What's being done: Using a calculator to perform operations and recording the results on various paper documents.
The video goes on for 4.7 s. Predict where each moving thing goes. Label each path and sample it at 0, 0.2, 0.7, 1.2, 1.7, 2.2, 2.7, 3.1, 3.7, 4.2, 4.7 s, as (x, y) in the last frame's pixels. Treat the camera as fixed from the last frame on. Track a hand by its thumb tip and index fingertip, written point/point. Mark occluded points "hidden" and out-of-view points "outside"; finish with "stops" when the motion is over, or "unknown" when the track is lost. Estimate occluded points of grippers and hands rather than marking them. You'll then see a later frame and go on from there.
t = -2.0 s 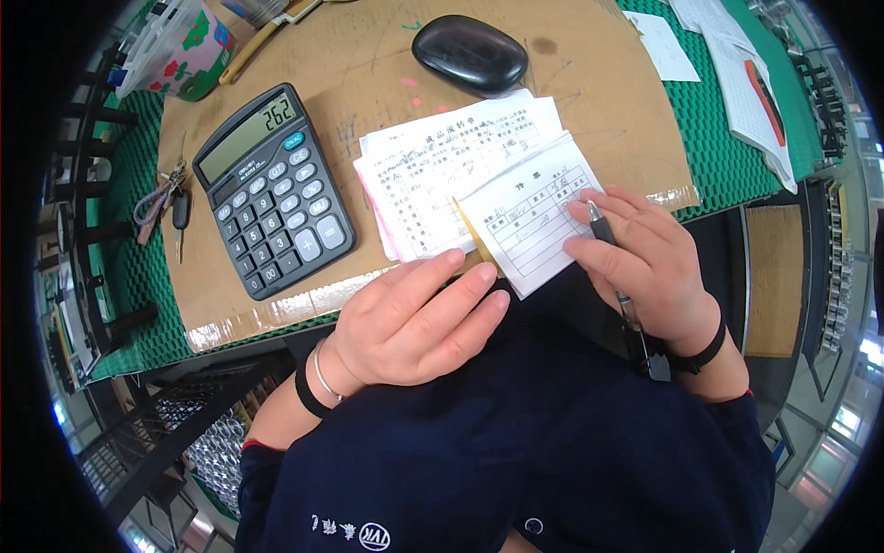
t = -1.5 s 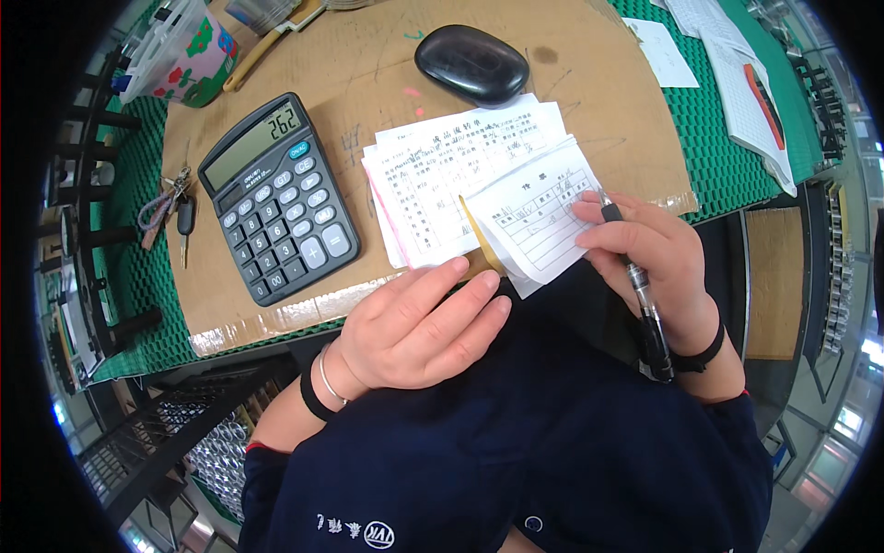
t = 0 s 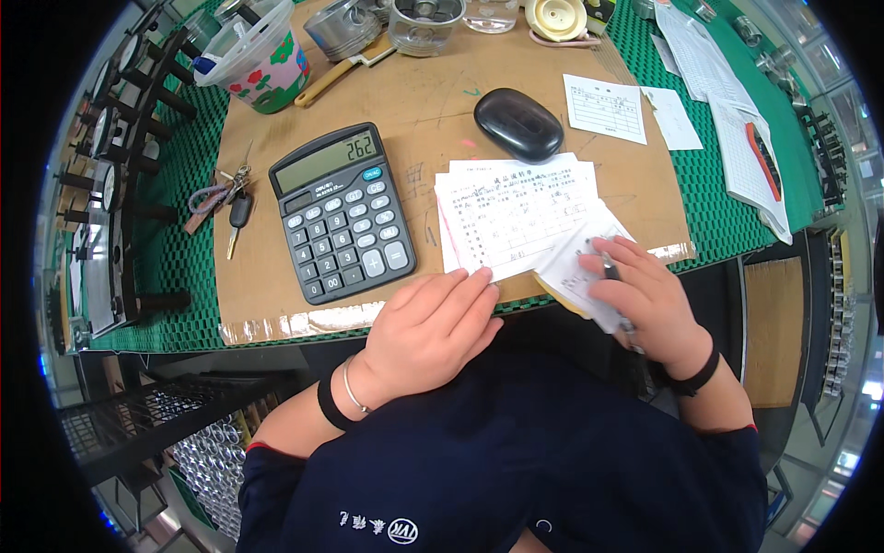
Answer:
black and clear pen: (620, 301) (716, 301) (609, 332) (717, 252) (589, 278) (599, 263) (598, 264) (599, 259) (619, 248) (618, 246) (622, 240)
small notepad with yellow binding: (583, 265) (684, 214) (671, 226) stops
stack of white and pink forms: (514, 218) (535, 244) (536, 271) (688, 165) (626, 172) stops
white printed form slip: hidden (528, 177) (528, 177) (543, 234) (507, 239) (509, 244) (509, 242) (509, 241) (506, 246) (505, 247) hidden
left hand: (483, 327)/(489, 290) (487, 318)/(490, 266) (496, 329)/(512, 309) (490, 335)/(490, 275) (499, 339)/(503, 293) (501, 331)/(494, 300) unknown
right hand: (609, 303)/(597, 280) (688, 254)/(695, 234) (570, 321)/(576, 295) (697, 190)/(703, 179) (529, 248)/(534, 235) (515, 246)/(544, 258) (520, 240)/(545, 256) (524, 232)/(549, 253) (543, 229)/(563, 245) (544, 227)/(568, 246) (553, 216)/(574, 241)

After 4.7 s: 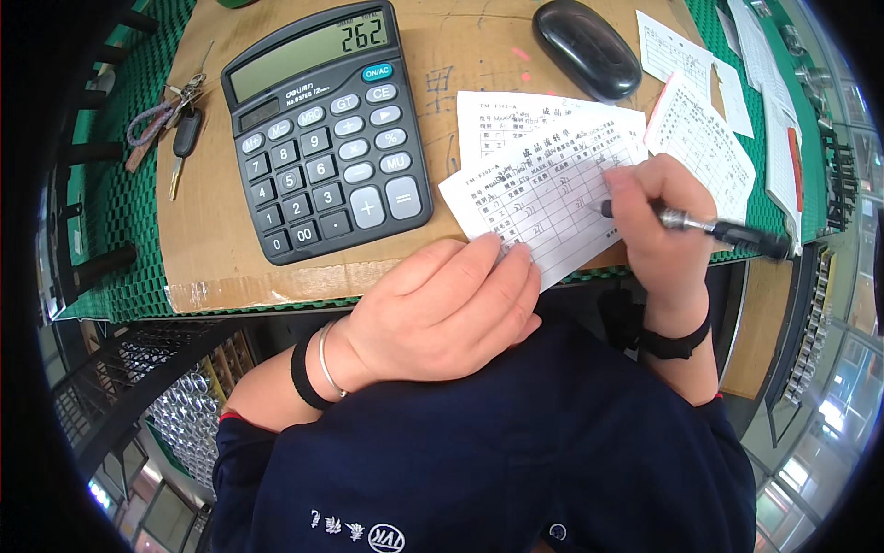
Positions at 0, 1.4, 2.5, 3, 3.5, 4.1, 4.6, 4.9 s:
black and clear pen: (693, 224) (710, 229) (720, 215) (719, 217) (693, 329) (685, 314) (731, 267) (672, 251)
white printed form slip: hidden (541, 214) hidden hidden (545, 206) (624, 174) (709, 147) (702, 139)
white printed form slip: (522, 122) (522, 122) (522, 122) (522, 122) (522, 122) (522, 122) (552, 187) (536, 187)
right hand: (614, 172)/(633, 208) (635, 173)/(656, 212) (654, 161)/(666, 200) (654, 164)/(658, 199) (625, 243)/(639, 208) (657, 237)/(669, 226) (725, 202)/(737, 177) (620, 202)/(606, 176)

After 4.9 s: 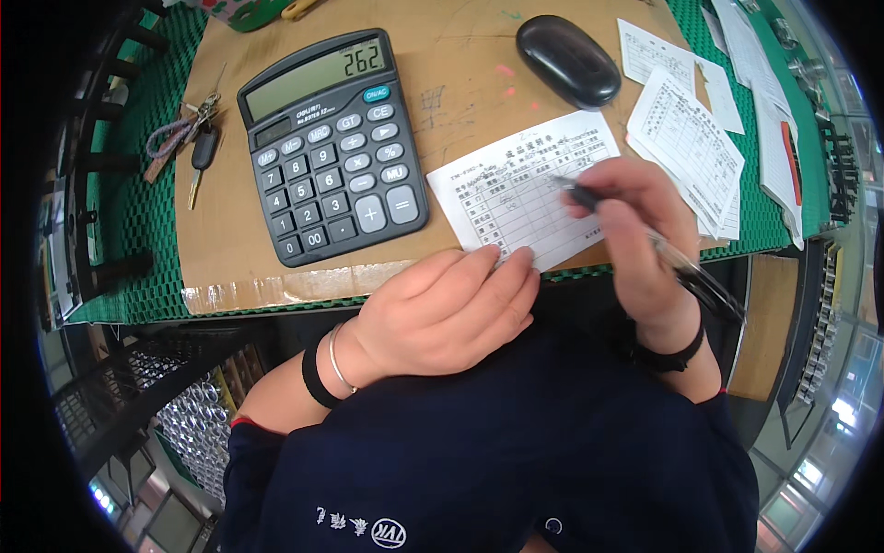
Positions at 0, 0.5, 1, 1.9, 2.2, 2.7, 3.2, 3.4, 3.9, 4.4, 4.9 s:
black and clear pen: (656, 246) (630, 243) (633, 239) (663, 230) (662, 232) (667, 227) (695, 223) (689, 232) (684, 235) (683, 238) (696, 233)
white printed form slip: (525, 194) (524, 192) (525, 193) (522, 199) (522, 199) (523, 198) (524, 216) stops
left hand: (518, 304)/(519, 276) (520, 306)/(519, 281) (520, 307)/(519, 281) (520, 316)/(509, 292) unknown
right hand: (603, 203)/(589, 179) (535, 207)/(570, 226) (543, 201)/(577, 224) (584, 187)/(611, 217) (582, 188)/(610, 218) (586, 182)/(616, 214) (629, 177)/(647, 213) (618, 189)/(639, 220) (610, 191)/(637, 222) (612, 190)/(635, 225) (631, 185)/(648, 222)

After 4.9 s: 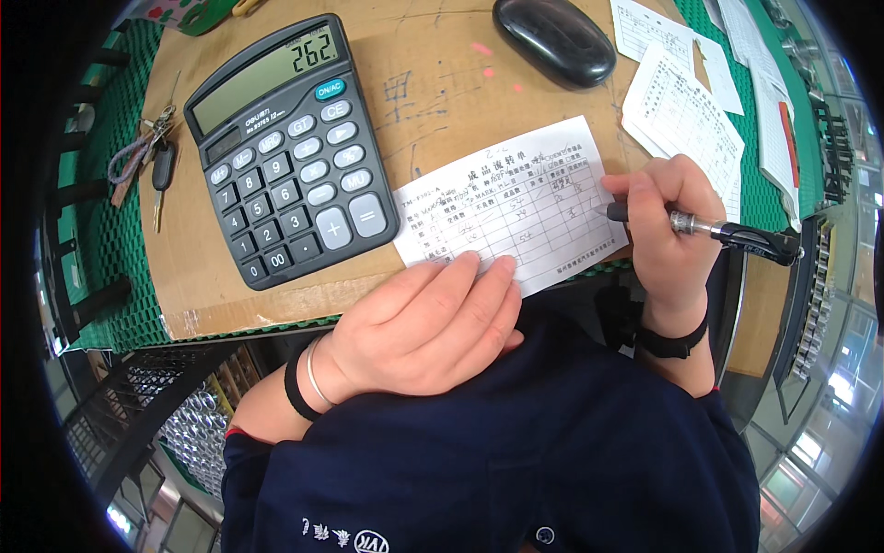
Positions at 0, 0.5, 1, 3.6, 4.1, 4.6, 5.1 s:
black and clear pen: (699, 227) (702, 219) (694, 222) hidden hidden (669, 332) (670, 322)
stack of white and pink forms: (684, 115) (684, 115) (684, 115) (684, 115) (684, 115) (684, 115) (531, 197)
clipboard with large grid report sheets: (768, 127) (768, 127) (768, 127) (784, 120) hidden (674, 191) (660, 192)
right hand: (626, 172)/(646, 213) (631, 169)/(651, 210) (617, 172)/(643, 211) (792, 158)/(798, 143) unknown

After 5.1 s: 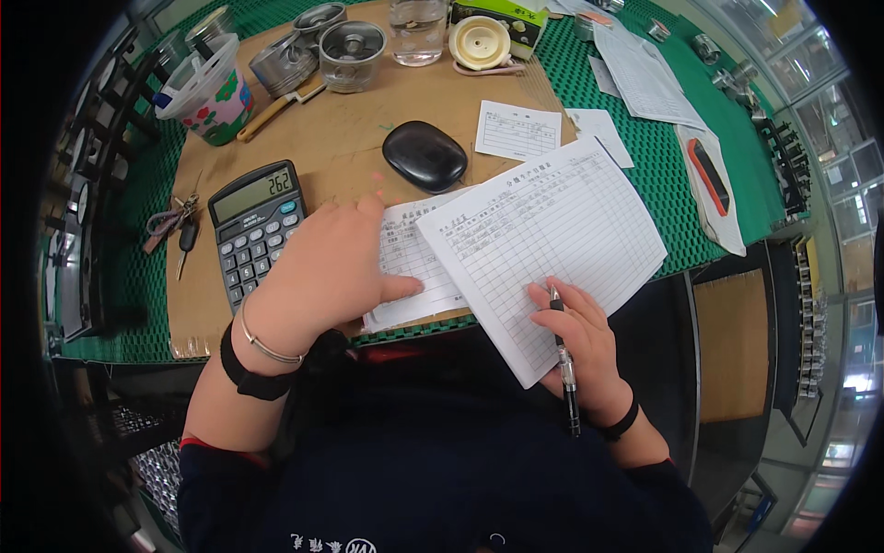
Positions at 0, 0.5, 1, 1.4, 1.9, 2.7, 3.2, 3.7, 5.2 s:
black and clear pen: (565, 362) (555, 360) (546, 359) (547, 366) (485, 378) (552, 333) (538, 337) (529, 344) (719, 241)
stack of white and pink forms: (412, 270) (415, 280) (407, 279) (394, 281) (272, 222) (428, 328) (413, 323) (423, 335) (380, 305)
clipboard with large grid report sheets: (543, 256) (541, 249) (537, 244) (536, 246) (483, 249) (479, 242) stops
phone in orange case: (709, 176) (709, 176) (709, 176) (709, 176) (709, 176) (709, 176) (709, 176) (709, 176) (698, 201)
left hand: (398, 286)/(373, 211) (392, 275)/(382, 223) (391, 276)/(377, 225) (348, 265)/(344, 246) (206, 248)/(200, 235) (338, 335)/(349, 304) (328, 333)/(309, 242) (337, 336)/(349, 289) (345, 309)/(341, 303)
right hand: (524, 354)/(537, 316) (520, 352)/(533, 314) (516, 352)/(524, 311) (524, 350)/(525, 319) (461, 368)/(445, 335) (478, 357)/(528, 269) (480, 342)/(504, 287) (480, 344)/(488, 301) (699, 240)/(721, 219)

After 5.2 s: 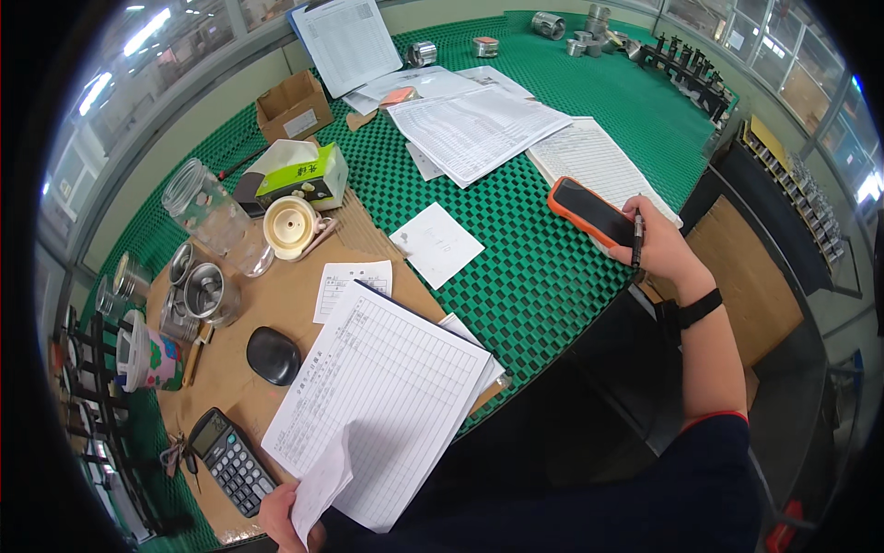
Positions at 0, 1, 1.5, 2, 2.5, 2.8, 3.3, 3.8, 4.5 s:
black and clear pen: (637, 241) (635, 325) (713, 513) outside outside (389, 442) (247, 396) (292, 419) (340, 442)
stack of white and pink forms: (323, 484) (258, 374) (291, 376) stops
left hand: (302, 494)/(297, 491) (243, 430)/(210, 400) (268, 441)/(228, 410) outside/(421, 523) outside/(420, 509) (428, 532)/(405, 472) (395, 511)/(377, 479) outside/(391, 530) (357, 501)/(342, 481)
right hand: (613, 256)/(628, 214) (605, 291)/(615, 256) (743, 524)/(766, 465) unknown

